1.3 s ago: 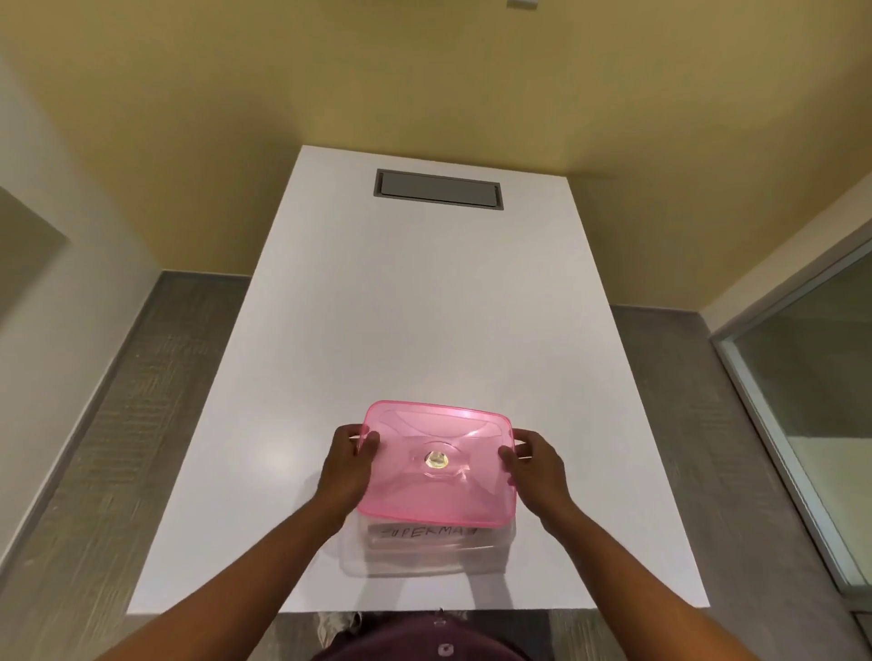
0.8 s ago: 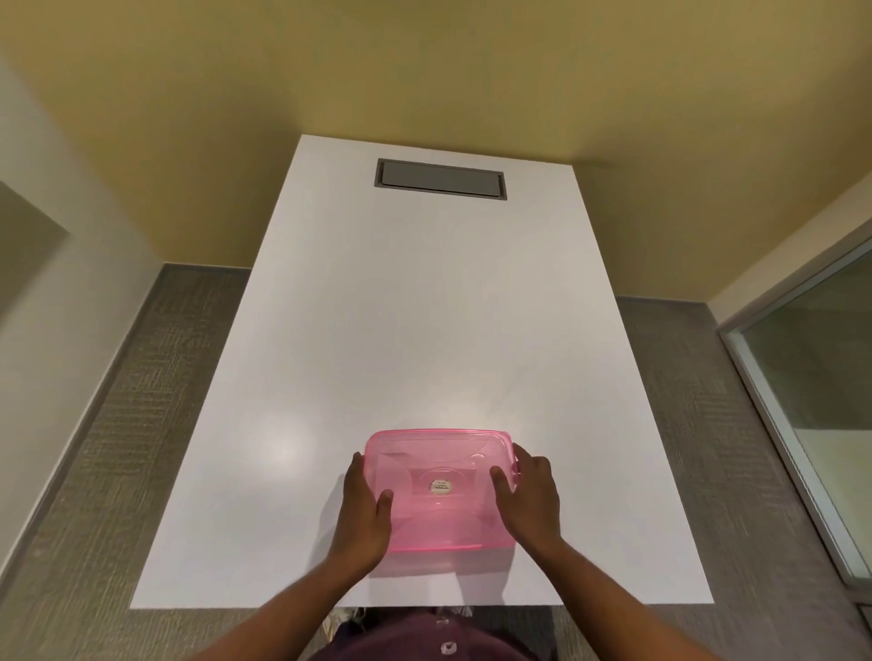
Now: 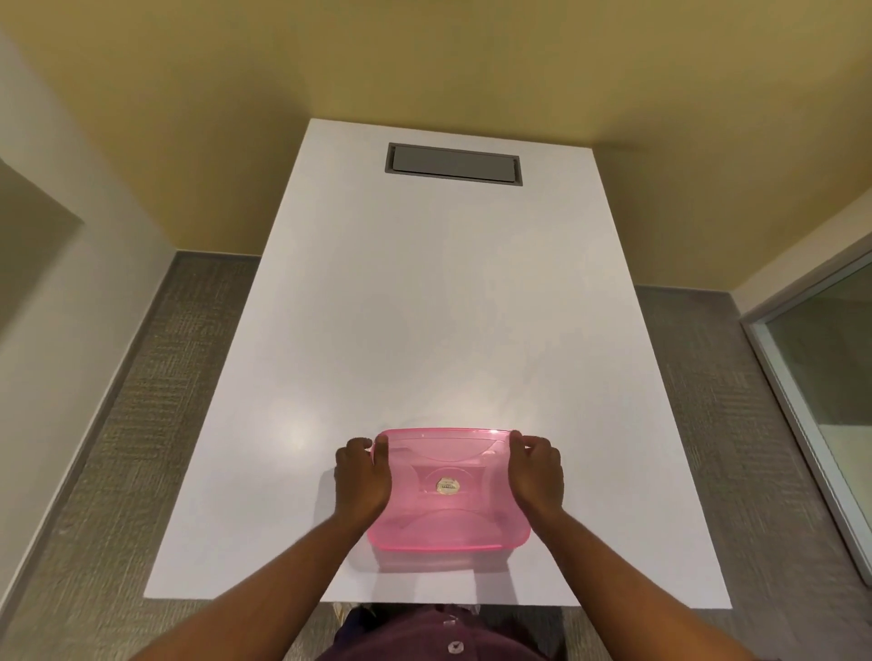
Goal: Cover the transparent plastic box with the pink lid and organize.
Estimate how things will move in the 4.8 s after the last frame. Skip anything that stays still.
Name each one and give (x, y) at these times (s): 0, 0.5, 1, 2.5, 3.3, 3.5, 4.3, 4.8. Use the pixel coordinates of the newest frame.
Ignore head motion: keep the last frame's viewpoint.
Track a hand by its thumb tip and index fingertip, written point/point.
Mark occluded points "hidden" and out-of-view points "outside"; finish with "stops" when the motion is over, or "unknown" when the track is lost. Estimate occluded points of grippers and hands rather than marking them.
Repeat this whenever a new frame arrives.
left hand: (379, 435)/(374, 449) (375, 429)/(372, 453) (375, 428)/(377, 450) (367, 469)/(377, 492) (463, 529)/(454, 425) (459, 531)/(453, 422) (463, 526)/(451, 420) (398, 465)/(358, 434)
right hand: (517, 434)/(518, 446) (518, 429)/(517, 450) (517, 430)/(519, 451) (527, 458)/(529, 488) (454, 527)/(465, 425) (454, 527)/(463, 420) (452, 527)/(468, 420) (513, 472)/(532, 451)

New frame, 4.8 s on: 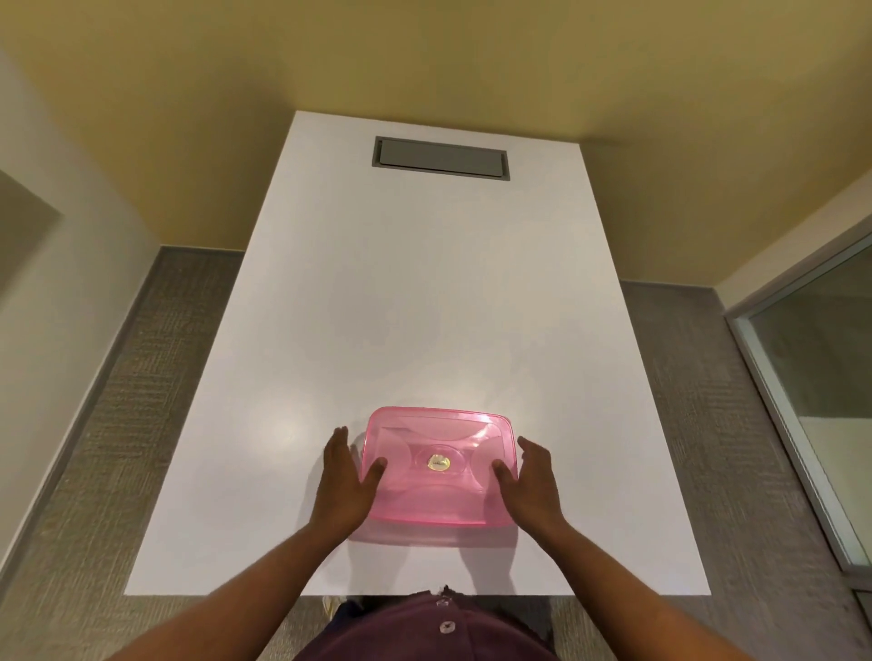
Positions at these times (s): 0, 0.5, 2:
pink plastic lid: (439, 465) (440, 441) (439, 330)
transparent plastic box: (439, 481) (439, 452) (438, 324)
left hand: (383, 458)/(342, 428) (390, 421)/(371, 414) (396, 320)/(380, 310)
right hand: (498, 464)/(517, 444) (497, 433)/(498, 434) (484, 326)/(489, 328)

